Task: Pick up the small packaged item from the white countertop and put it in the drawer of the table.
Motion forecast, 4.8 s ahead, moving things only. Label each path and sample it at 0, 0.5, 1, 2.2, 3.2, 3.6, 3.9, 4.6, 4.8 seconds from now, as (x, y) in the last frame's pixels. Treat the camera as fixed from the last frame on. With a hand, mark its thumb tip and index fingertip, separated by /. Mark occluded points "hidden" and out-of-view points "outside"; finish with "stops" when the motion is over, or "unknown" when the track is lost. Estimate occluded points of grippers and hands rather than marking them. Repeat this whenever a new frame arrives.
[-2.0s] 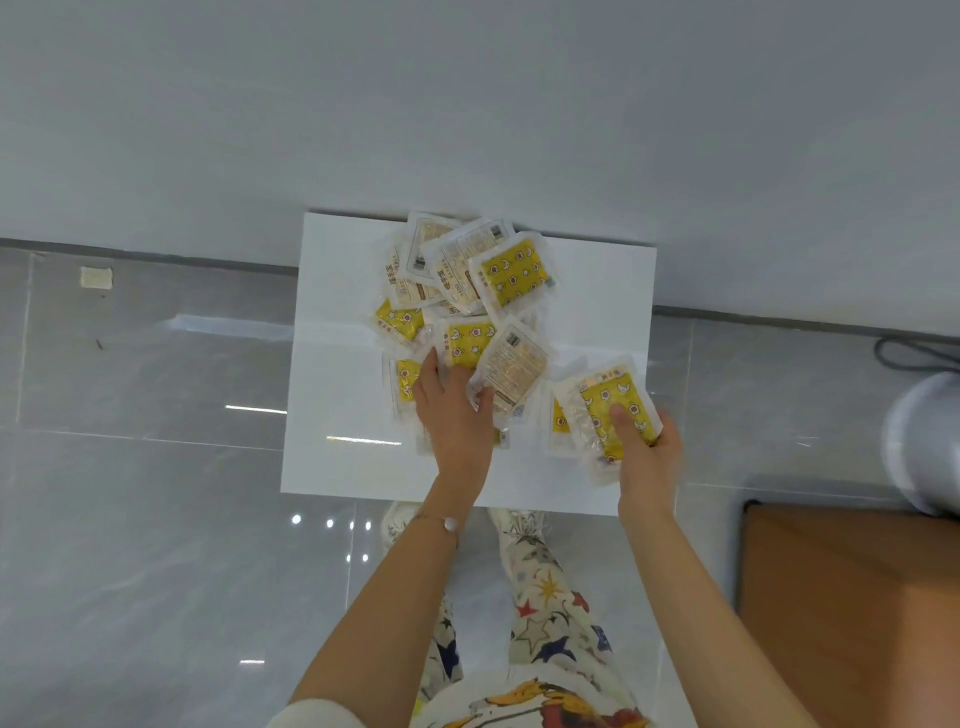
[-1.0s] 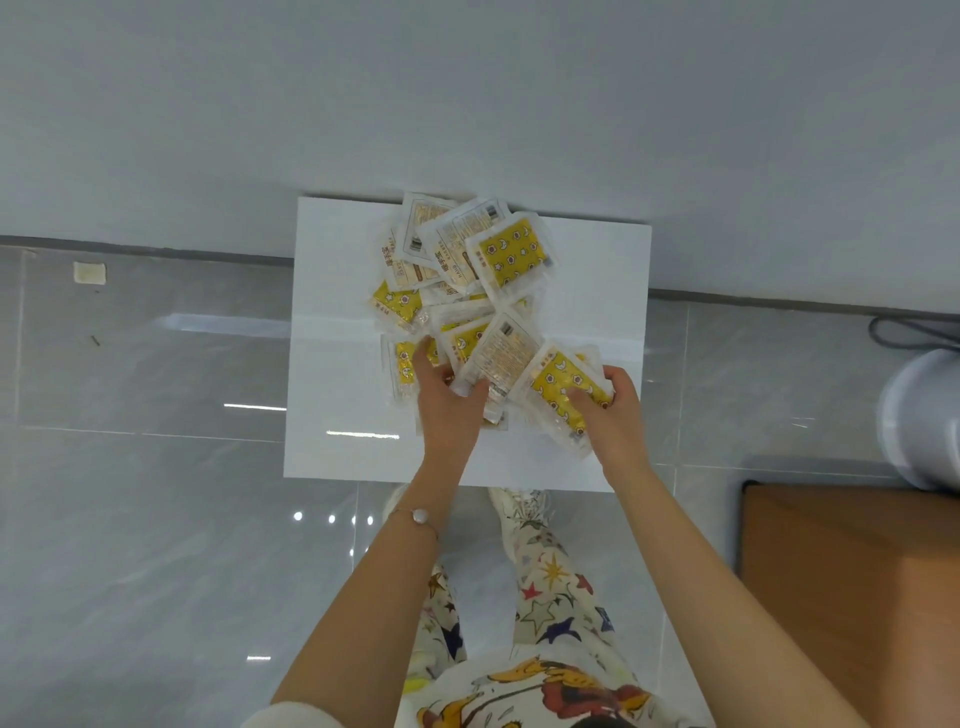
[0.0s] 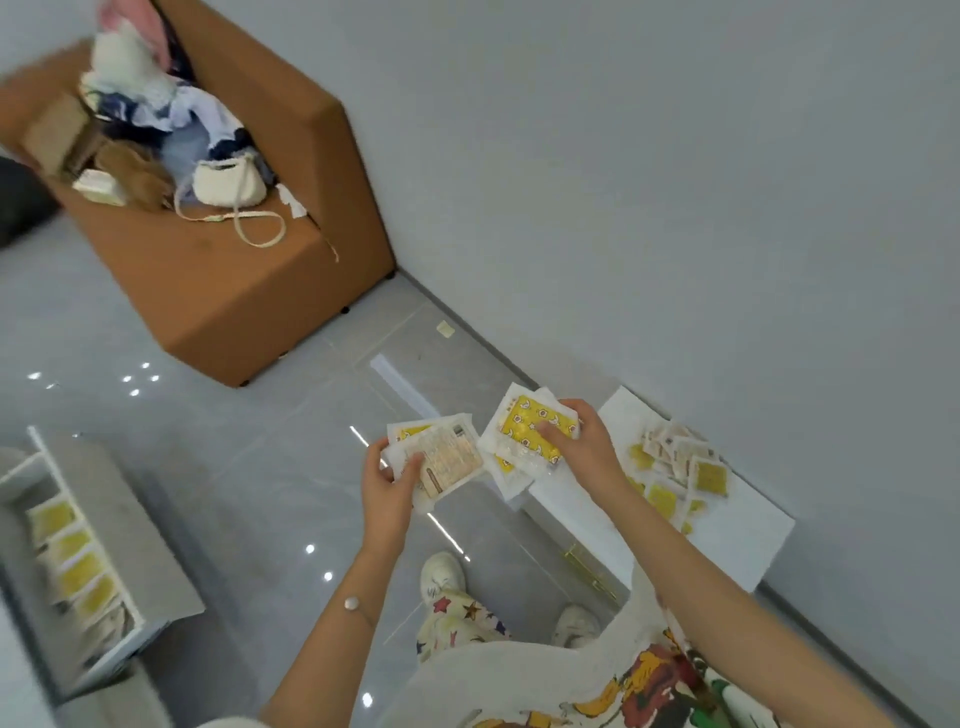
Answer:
bunch of yellow-and-white packets, yellow face up: (530, 432) (240, 415) (85, 393) outside (45, 548) (11, 542) (11, 542) hidden hidden
bunch of white packets, printed label up: (438, 456) (106, 511) outside outside (57, 594) (47, 594) (47, 594) hidden hidden
left hand: (419, 452)/(403, 441) (65, 528)/(40, 527) outside outside (56, 602)/(58, 627) outside outside outside (57, 706)/outside
right hand: (537, 422)/(550, 405) (235, 401)/(245, 373) (73, 376)/(81, 355) outside (37, 541)/(28, 537) outside outside outside outside

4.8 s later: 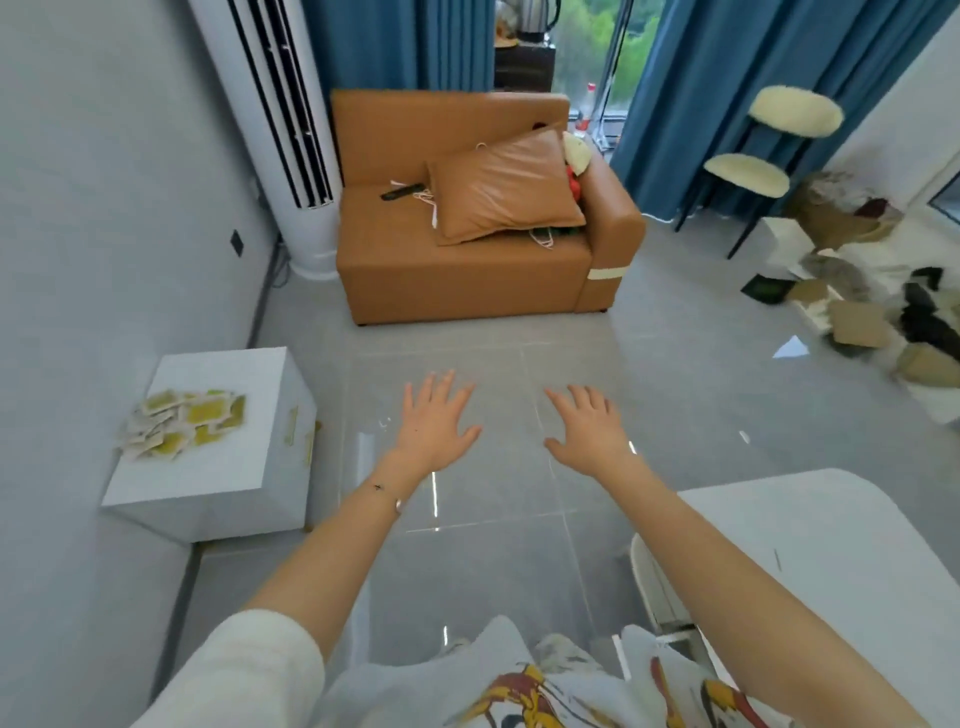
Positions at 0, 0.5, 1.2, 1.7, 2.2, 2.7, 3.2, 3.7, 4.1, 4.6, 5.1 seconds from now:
bunch of yellow-and-white packets, yellow face up: (207, 408) (207, 408) (207, 408) (207, 408) (207, 408) (163, 429) (164, 421) (191, 400) (175, 373) (166, 417) (262, 575)
bunch of white packets, printed label up: hidden hidden hidden (130, 435) (130, 435) (133, 437) (125, 431) (142, 428) (130, 400) (204, 448) (385, 563)
left hand: (479, 422)/(469, 379) (375, 366)/(350, 340) (239, 359)/(201, 365) (154, 332)/(132, 357) (162, 430)/(145, 437) (138, 436)/(141, 449) (139, 436)/(139, 435) (142, 440)/(129, 451) (140, 404)/(124, 427) (231, 443)/(231, 460) (412, 543)/(430, 563)
right hand: (544, 437)/(552, 384) (421, 359)/(406, 321) (285, 321)/(249, 300) (199, 319)/(176, 308) (177, 393)/(164, 381) (156, 413)/(141, 397) (150, 410)/(149, 401) (174, 386)/(170, 381) (156, 353)/(142, 350) (154, 389)/(127, 397) (258, 544)/(225, 575)

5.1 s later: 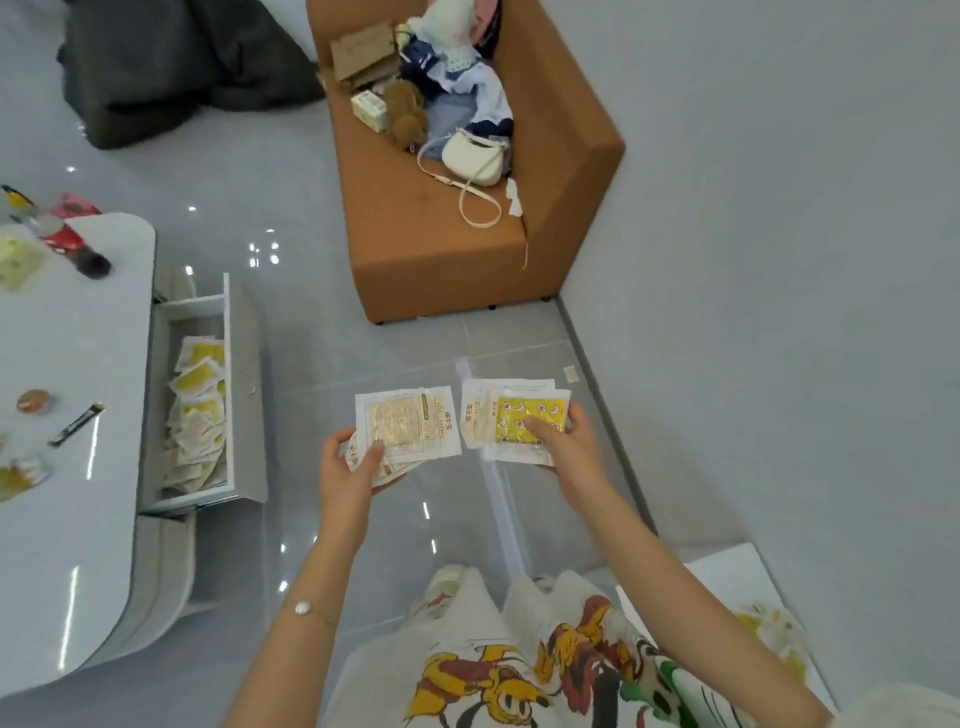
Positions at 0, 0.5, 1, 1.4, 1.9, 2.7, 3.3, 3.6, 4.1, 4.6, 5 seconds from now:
bunch of yellow-and-white packets, yellow face up: (519, 419) (403, 311) (311, 239) (193, 214) (99, 242) (191, 386) (159, 370) (159, 370) hidden hidden hidden
bunch of white packets, printed label up: (406, 428) (303, 356) (225, 339) (137, 331) (100, 367) (204, 459) (203, 457) (203, 457) (203, 457) hidden hidden
left hand: (382, 446)/(362, 431) (286, 375)/(263, 372) (217, 351)/(198, 361) (124, 340)/(110, 354) (85, 372)/(74, 388) (207, 459)/(201, 472) (108, 407)/(84, 430) (38, 370)/(4, 416) (57, 471)/(31, 564) (281, 626)/outside outside
right hand: (523, 422)/(540, 399) (408, 310)/(418, 287) (313, 236)/(316, 225) (192, 210)/(199, 200) (100, 240)/(102, 232) (183, 387)/(194, 378) (100, 345)/(74, 340) (21, 323)/outside outside (173, 690)/outside outside

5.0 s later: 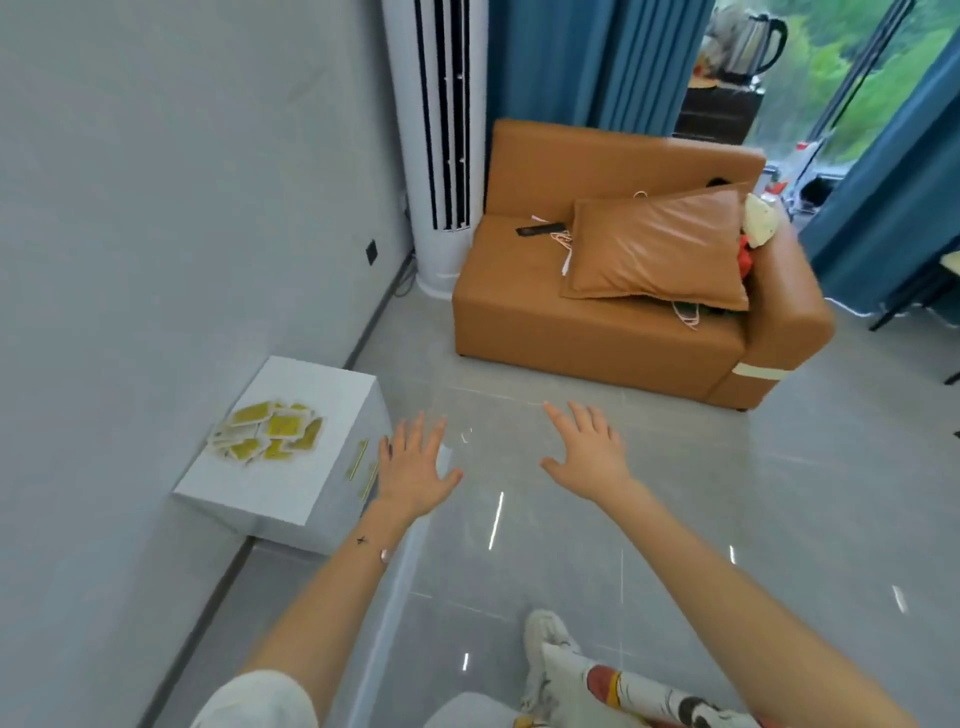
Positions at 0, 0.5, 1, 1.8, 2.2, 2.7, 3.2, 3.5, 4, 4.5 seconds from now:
bunch of yellow-and-white packets, yellow face up: (250, 413) (250, 413) (250, 413) (250, 413) (259, 417) (267, 393) (282, 390) (279, 376) (212, 370) (152, 520)
bunch of yellow-and-white packets, yellow face up: (245, 447) (245, 447) (245, 447) (245, 447) (242, 450) (242, 449) (251, 462) (246, 445) (194, 435) (207, 619)
left hand: (461, 465)/(440, 413) (393, 415)/(353, 387) (290, 402)/(248, 392) (276, 439)/(249, 452) (252, 441)/(229, 468) (251, 450)/(242, 459) (260, 460)/(245, 477) (255, 445)/(238, 461) (204, 434)/(192, 456) (232, 611)/(232, 654)
right hand: (541, 454)/(551, 399) (460, 374)/(444, 333) (334, 334)/(315, 304) (272, 413)/(262, 398) (274, 422)/(270, 402) (284, 400)/(279, 392) (292, 392)/(287, 386) (289, 373)/(280, 361) (219, 354)/(206, 351) (157, 490)/(128, 496)

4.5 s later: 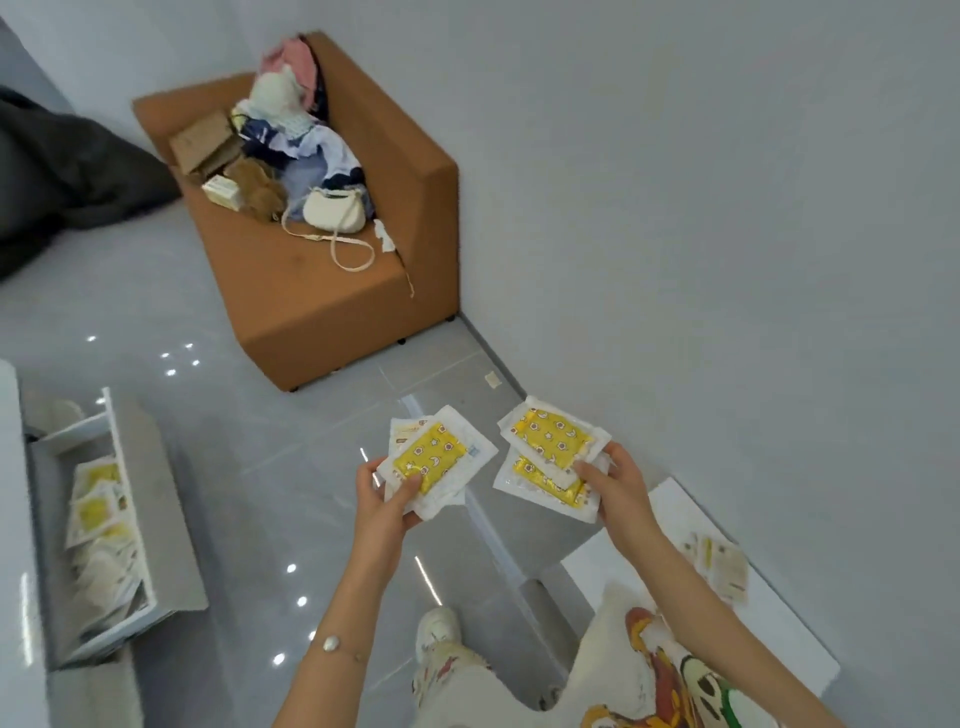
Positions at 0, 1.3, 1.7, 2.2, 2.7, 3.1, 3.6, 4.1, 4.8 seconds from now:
bunch of yellow-and-white packets, yellow face up: (552, 453) (129, 326) (20, 374) (45, 457) (89, 531) (85, 534) (72, 527) (72, 527) hidden
bunch of yellow-and-white packets, yellow face up: (434, 458) (53, 423) (15, 500) (53, 572) (115, 595) (93, 607) (90, 621) (90, 621) hidden
left hand: (419, 475)/(396, 462) (38, 428)/(5, 449) outside (43, 569)/(37, 590) (112, 594)/(106, 608) (97, 582)/(86, 612) outside outside (248, 694)/outside
right hand: (572, 466)/(579, 445) (145, 315)/(139, 310) (36, 360)/(26, 358) (54, 445)/(46, 445) (94, 518)/(84, 520) (89, 518)/(72, 516) outside outside outside

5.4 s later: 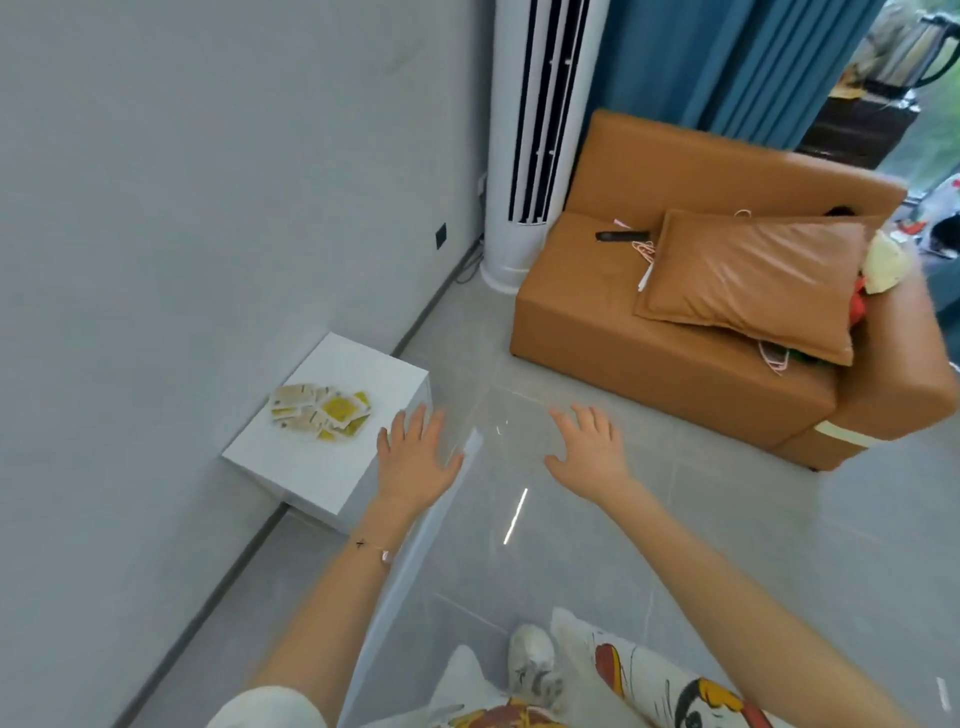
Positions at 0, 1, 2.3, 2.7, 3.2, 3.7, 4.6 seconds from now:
bunch of yellow-and-white packets, yellow face up: (342, 408) (342, 408) (345, 402) (355, 381) (319, 375) (250, 401) outside
bunch of white packets, printed label up: (294, 398) (294, 398) (294, 402) (288, 410) (282, 427) (258, 491) outside
left hand: (460, 448)/(439, 406) (308, 364)/(271, 351) (284, 396)/(258, 423) (288, 412)/(282, 416) (275, 423)/(260, 435) (258, 490)/(236, 521) outside
right hand: (548, 453)/(556, 405) (378, 306)/(376, 278) (361, 401)/(363, 398) (369, 374)/(365, 370) (332, 364)/(329, 362) (257, 379)/(238, 378) outside

